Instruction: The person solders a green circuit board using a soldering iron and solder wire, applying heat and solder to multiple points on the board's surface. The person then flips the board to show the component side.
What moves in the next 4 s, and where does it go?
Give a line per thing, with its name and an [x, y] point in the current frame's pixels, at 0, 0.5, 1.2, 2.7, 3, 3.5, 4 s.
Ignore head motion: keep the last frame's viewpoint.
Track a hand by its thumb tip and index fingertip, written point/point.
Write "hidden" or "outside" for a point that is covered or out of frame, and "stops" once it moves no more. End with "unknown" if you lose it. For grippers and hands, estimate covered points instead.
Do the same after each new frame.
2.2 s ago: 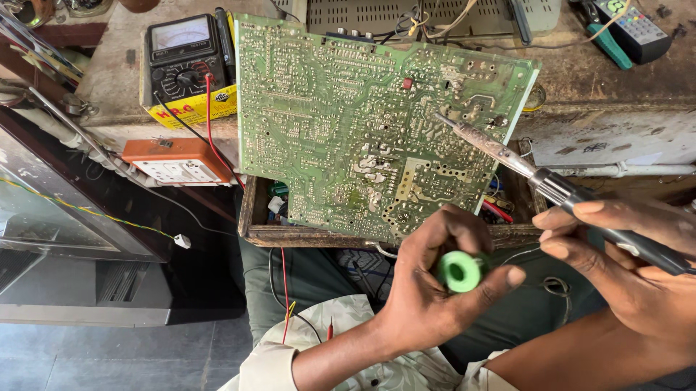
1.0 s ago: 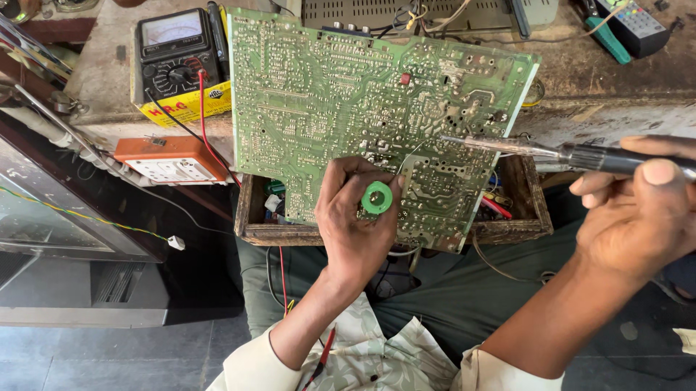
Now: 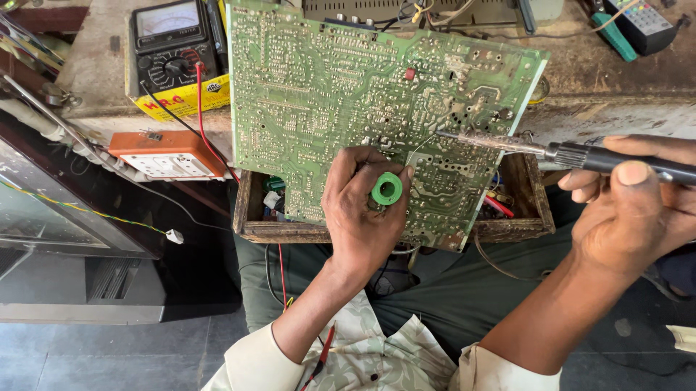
green solder wire spool: [387, 189] [387, 189] [380, 194] [373, 207] stops
left hand: [408, 172]/[396, 167] [408, 171]/[396, 167] [402, 178]/[391, 173] [399, 193]/[387, 189] stops

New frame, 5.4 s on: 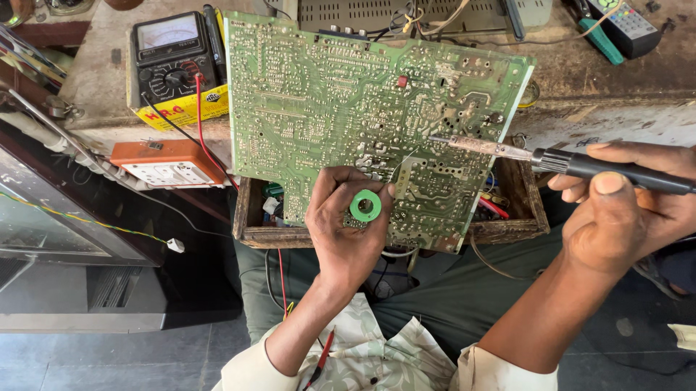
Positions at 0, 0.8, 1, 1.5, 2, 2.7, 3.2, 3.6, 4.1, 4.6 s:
black-handled soldering iron: [559, 162] [560, 161] [557, 160] [559, 160] [558, 161] [565, 159] [579, 157] [621, 128] [614, 124] [610, 128]
green solder wire spool: [365, 205] [364, 206] [363, 206] [364, 206] [363, 207] [363, 207] [364, 205] [364, 207] [383, 188] [406, 159]
left hand: [389, 189]/[378, 185] [389, 190]/[378, 187] [389, 189]/[378, 187] [389, 190]/[378, 186] [388, 190]/[377, 187] [389, 189]/[378, 188] [390, 190]/[380, 187] [391, 191]/[381, 189] [411, 172]/[399, 169] [430, 144]/[421, 141]
right hand: [611, 167]/[607, 153] [614, 168]/[610, 153] [610, 166]/[607, 153] [612, 166]/[608, 154] [612, 167]/[608, 149] [625, 167]/[617, 154] [643, 168]/[631, 156] [688, 151]/[661, 145] [679, 146]/[652, 141] [679, 147]/[649, 139]

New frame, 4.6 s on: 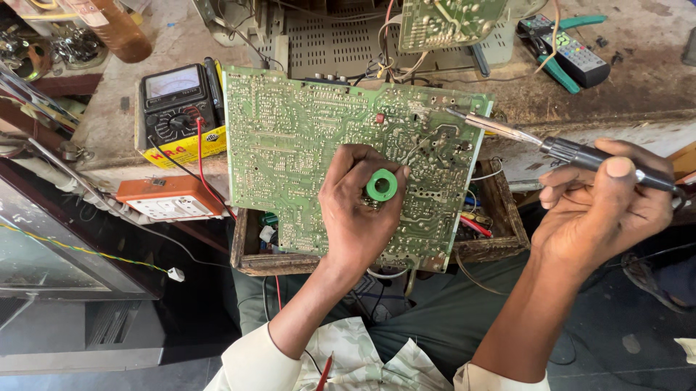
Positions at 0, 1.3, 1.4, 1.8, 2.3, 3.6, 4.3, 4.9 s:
green solder wire spool: [382, 185] [399, 159] [400, 158] [398, 158] [398, 158] [388, 170] [371, 198] [373, 200]
left hand: [403, 171]/[394, 168] [418, 146]/[406, 141] [417, 146]/[406, 141] [417, 144]/[406, 141] [416, 144]/[405, 142] [407, 154]/[396, 152] [394, 181]/[382, 179] [397, 184]/[385, 182]
right hand: [618, 163]/[596, 157] [610, 159]/[584, 160] stops

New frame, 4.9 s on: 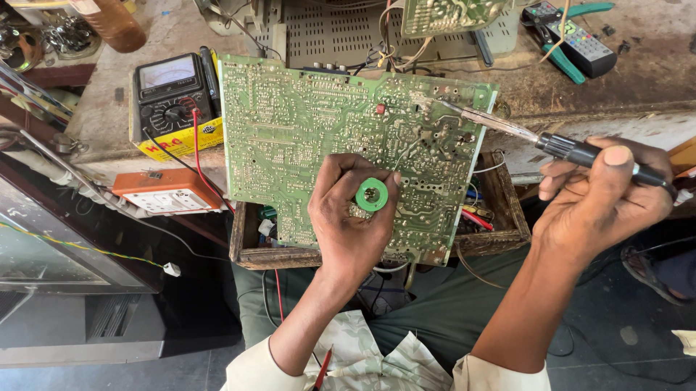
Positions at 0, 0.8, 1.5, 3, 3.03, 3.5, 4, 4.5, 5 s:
green solder wire spool: [372, 194] [373, 196] [373, 195] [405, 148] [405, 147] [408, 145] [411, 145] [411, 144] [404, 154]
left hand: [397, 178]/[384, 176] [397, 180]/[385, 177] [396, 178]/[384, 175] [424, 134]/[412, 130] [425, 135]/[413, 130] [426, 134]/[414, 129] [427, 133]/[415, 130] [428, 130]/[415, 127] [423, 140]/[410, 140]
right hand: [614, 151]/[588, 155] [609, 151]/[589, 155] [620, 153]/[594, 159] [616, 153]/[602, 156] [615, 154]/[603, 156] [608, 156]/[606, 153] [604, 163]/[606, 160] [607, 158]/[602, 160] [614, 161]/[604, 165]

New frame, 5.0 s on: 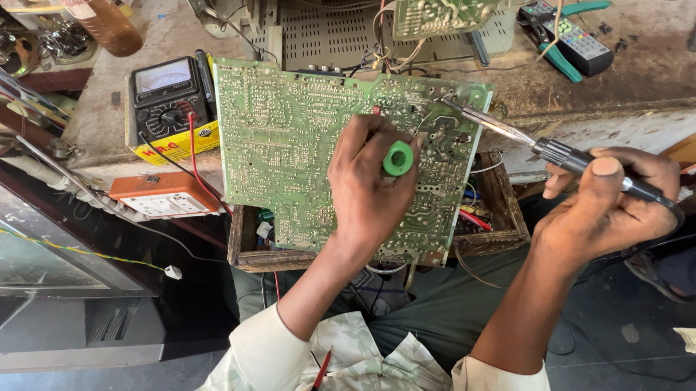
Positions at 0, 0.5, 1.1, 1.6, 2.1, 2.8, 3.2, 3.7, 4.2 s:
green solder wire spool: [398, 160] [346, 207] [336, 215] stops
left hand: [416, 145]/[403, 145] [368, 189]/[358, 186] [358, 196]/[347, 194] stops
right hand: [608, 165]/[599, 168] [602, 172]/[601, 166] [598, 173]/[602, 166] [584, 181]/[603, 168] [582, 177]/[600, 166] [591, 181]/[605, 166] stops

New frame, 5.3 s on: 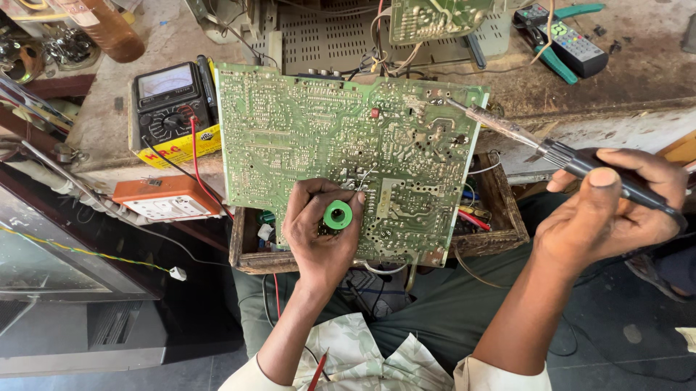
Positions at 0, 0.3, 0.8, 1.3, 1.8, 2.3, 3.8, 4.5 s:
green solder wire spool: [338, 215] [337, 214] [366, 186] [409, 148] [412, 143] [416, 143] [372, 200] [373, 201]
left hand: [360, 197]/[351, 193] [360, 196]/[351, 194] [388, 168]/[375, 166] [424, 137]/[414, 132] [427, 132]/[418, 126] [429, 131]/[419, 127] [396, 187]/[384, 183] [396, 187]/[386, 183]
right hand: [602, 170]/[613, 163] [629, 168]/[621, 157] [617, 161]/[606, 160] [612, 156]/[604, 156] [614, 154]/[594, 158] [616, 149]/[598, 162] [616, 156]/[599, 160] [616, 157]/[603, 161]

